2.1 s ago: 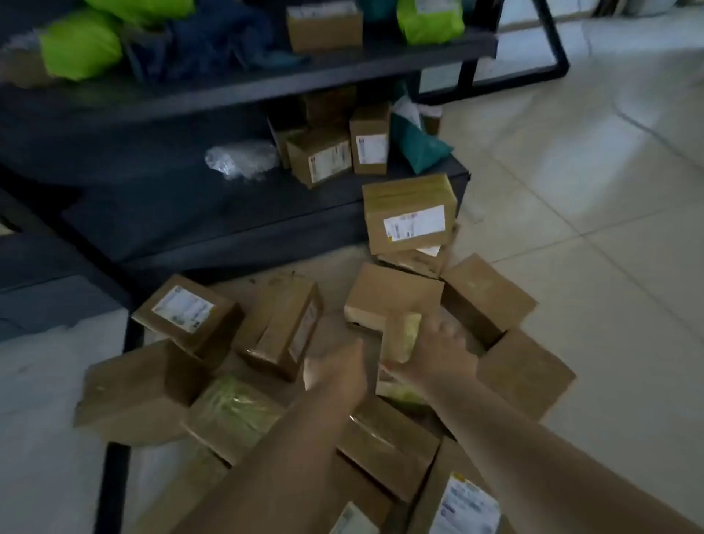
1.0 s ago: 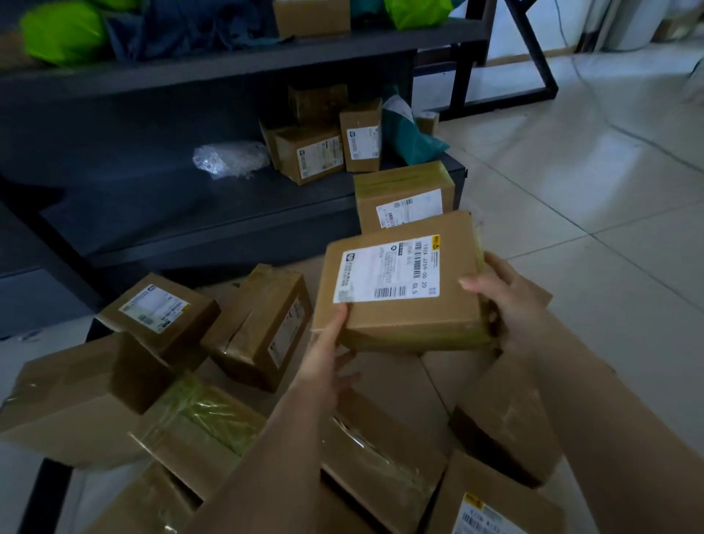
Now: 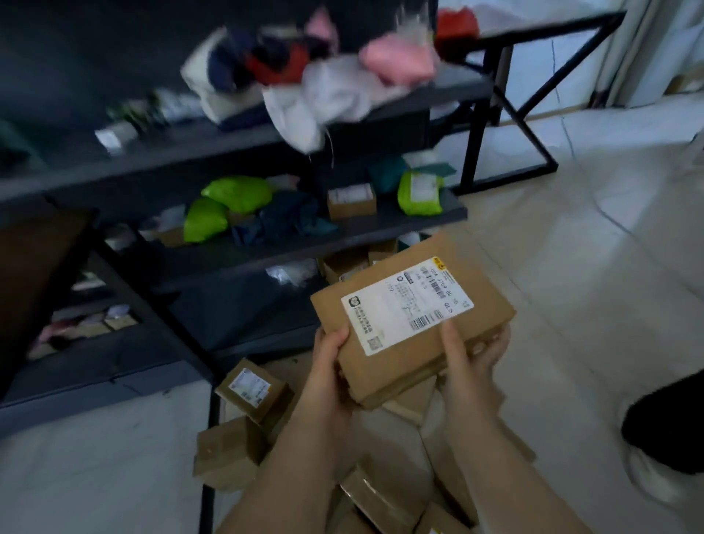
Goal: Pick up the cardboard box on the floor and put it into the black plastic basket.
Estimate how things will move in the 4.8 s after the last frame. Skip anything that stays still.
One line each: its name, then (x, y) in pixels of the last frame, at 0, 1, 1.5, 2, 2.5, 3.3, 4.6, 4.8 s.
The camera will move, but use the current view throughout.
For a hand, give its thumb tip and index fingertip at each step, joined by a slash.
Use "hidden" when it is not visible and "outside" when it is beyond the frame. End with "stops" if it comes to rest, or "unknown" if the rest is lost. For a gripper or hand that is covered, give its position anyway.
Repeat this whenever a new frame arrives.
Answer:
cardboard box with white and yellow label: (442, 523) (442, 523) (442, 523) (442, 523) (442, 523) outside hidden hidden

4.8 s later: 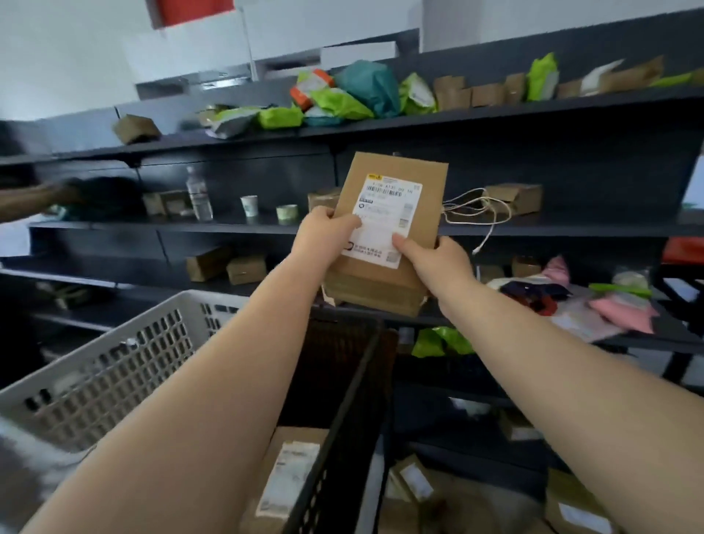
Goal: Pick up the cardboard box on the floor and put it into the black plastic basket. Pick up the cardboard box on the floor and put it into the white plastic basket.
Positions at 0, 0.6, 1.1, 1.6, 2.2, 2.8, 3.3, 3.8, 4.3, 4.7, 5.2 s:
cardboard box with white and yellow label: (385, 229) (299, 354) (320, 392) stops
cardboard box with small label and handwriting: outside outside outside outside outside outside (527, 523) (466, 268) (180, 277) (174, 324) (210, 341)
left hand: (355, 215)/(344, 211) (287, 362)/(280, 357) (322, 359)/(312, 348) (508, 370)/(501, 358) outside outside (508, 529)/(499, 512) (450, 269)/(432, 261) (137, 270)/(134, 266) (138, 317)/(131, 314) (264, 286)/(269, 287)
right hand: (391, 232)/(412, 238) (307, 364)/(330, 361) (335, 364)/(350, 353) (527, 360)/(527, 347) outside outside outside/(547, 533) (487, 270)/(499, 263) (175, 274)/(209, 265) (168, 324)/(198, 310) (274, 290)/(284, 275)

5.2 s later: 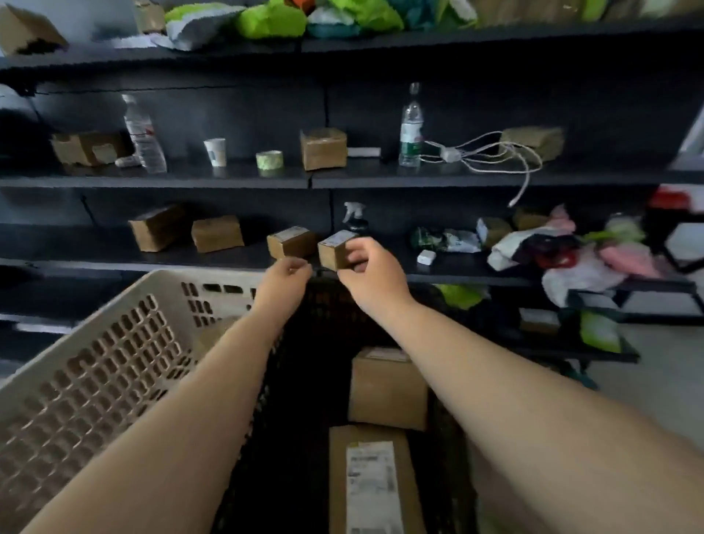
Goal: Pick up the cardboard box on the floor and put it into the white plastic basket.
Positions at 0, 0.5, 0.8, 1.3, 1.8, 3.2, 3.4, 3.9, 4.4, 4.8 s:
cardboard box with clear tape and white label: outside outside outside outside (626, 486) (680, 282) (574, 301) (301, 385) (288, 488) (288, 488)
left hand: (308, 262)/(309, 262) (643, 397)/(628, 393) outside outside (603, 476)/(595, 492) outside/(681, 264) (589, 300)/(585, 300) (286, 366)/(280, 366) (294, 379)/(283, 369) (626, 369)/(620, 348)
right hand: (337, 268)/(341, 245) (676, 411)/(676, 395) outside/(605, 522) outside (676, 514)/(643, 492) outside/(703, 248) (669, 261)/(592, 250) (318, 370)/(310, 378) (314, 395)/(318, 371) (633, 375)/(630, 360)

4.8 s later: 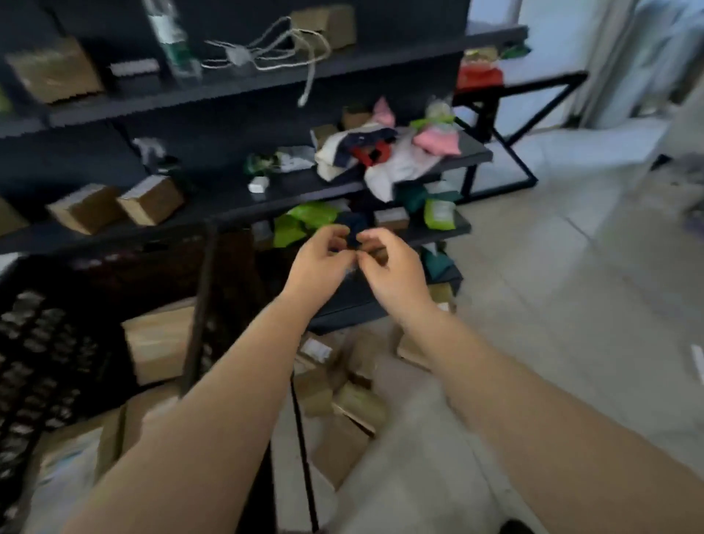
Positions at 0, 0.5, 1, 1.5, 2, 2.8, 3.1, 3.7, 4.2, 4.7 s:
long cardboard box with red-marked label: (484, 386) (484, 386) (481, 392) (508, 292) (541, 90) (437, 95) (363, 89) outside outside outside
left hand: (352, 249)/(352, 231) (491, 357)/(484, 350) (471, 390)/(454, 382) (502, 299)/(479, 301) (498, 96)/(488, 121) (361, 126)/(367, 129) (296, 173)/(313, 185) outside outside outside
right hand: (354, 254)/(352, 240) (529, 358)/(533, 356) (479, 399)/(485, 403) (533, 297)/(527, 289) (569, 98)/(556, 88) (452, 125)/(469, 69) (414, 101)/(392, 33) (150, 229)/(102, 137) outside (27, 337)/(73, 312)

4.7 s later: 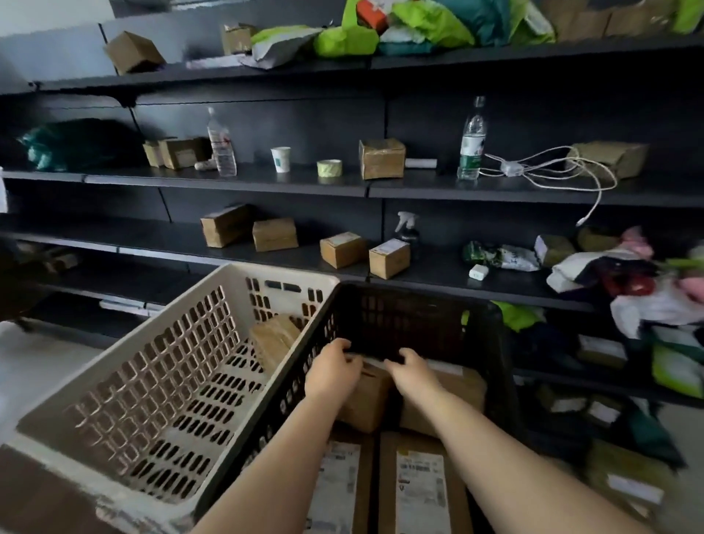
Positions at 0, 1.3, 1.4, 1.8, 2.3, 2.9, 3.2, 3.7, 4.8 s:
long cardboard box with red-marked label: (365, 391) hidden hidden hidden hidden hidden outside hidden hidden
yellow-taped cardboard box with label and handwriting: (629, 480) (629, 480) (629, 480) (631, 472) (683, 403) outside outside outside (156, 327)
left hand: (359, 353)/(348, 338) (673, 442)/(653, 432) (657, 449)/(630, 438) (621, 481)/(594, 465) (662, 385)/(662, 370) outside outside outside (127, 321)/(125, 329)
right hand: (383, 355)/(399, 346) outside (699, 470)/outside (645, 490)/(670, 471) (703, 432)/outside outside outside outside/(679, 308) (178, 319)/(192, 329)

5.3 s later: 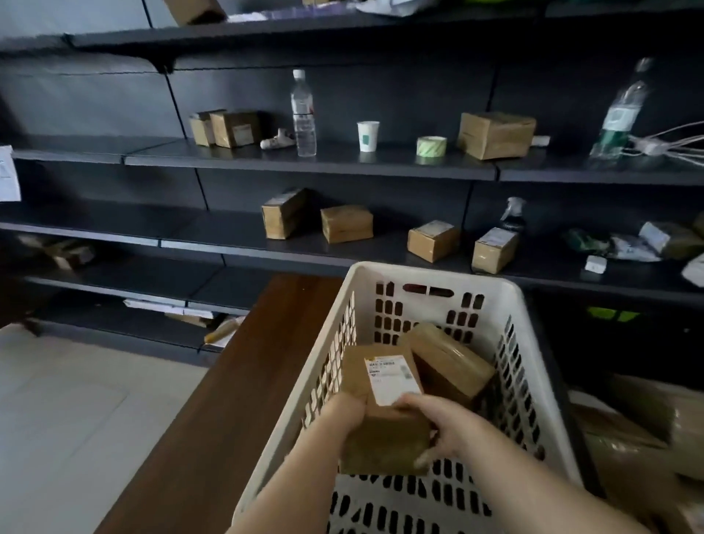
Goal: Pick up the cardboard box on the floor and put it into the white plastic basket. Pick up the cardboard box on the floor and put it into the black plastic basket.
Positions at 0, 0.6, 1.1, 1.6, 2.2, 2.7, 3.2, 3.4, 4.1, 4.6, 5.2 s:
cardboard box with small label and handwriting: (445, 363) (447, 347) (443, 352) (444, 349) (621, 429) hidden hidden hidden hidden hidden hidden
yellow-taped cardboard box with label and handwriting: (382, 405) (375, 385) (375, 376) (384, 341) (567, 425) hidden hidden hidden hidden hidden hidden
left hand: (358, 397)/(352, 401) (374, 406)/(343, 368) (389, 421)/(411, 375) (408, 371)/(418, 356) outside outside outside outside outside outside outside
right hand: (386, 412)/(406, 413) (407, 351)/(425, 342) (430, 377)/(440, 331) (434, 379)/(453, 338) outside outside outside outside outside outside outside

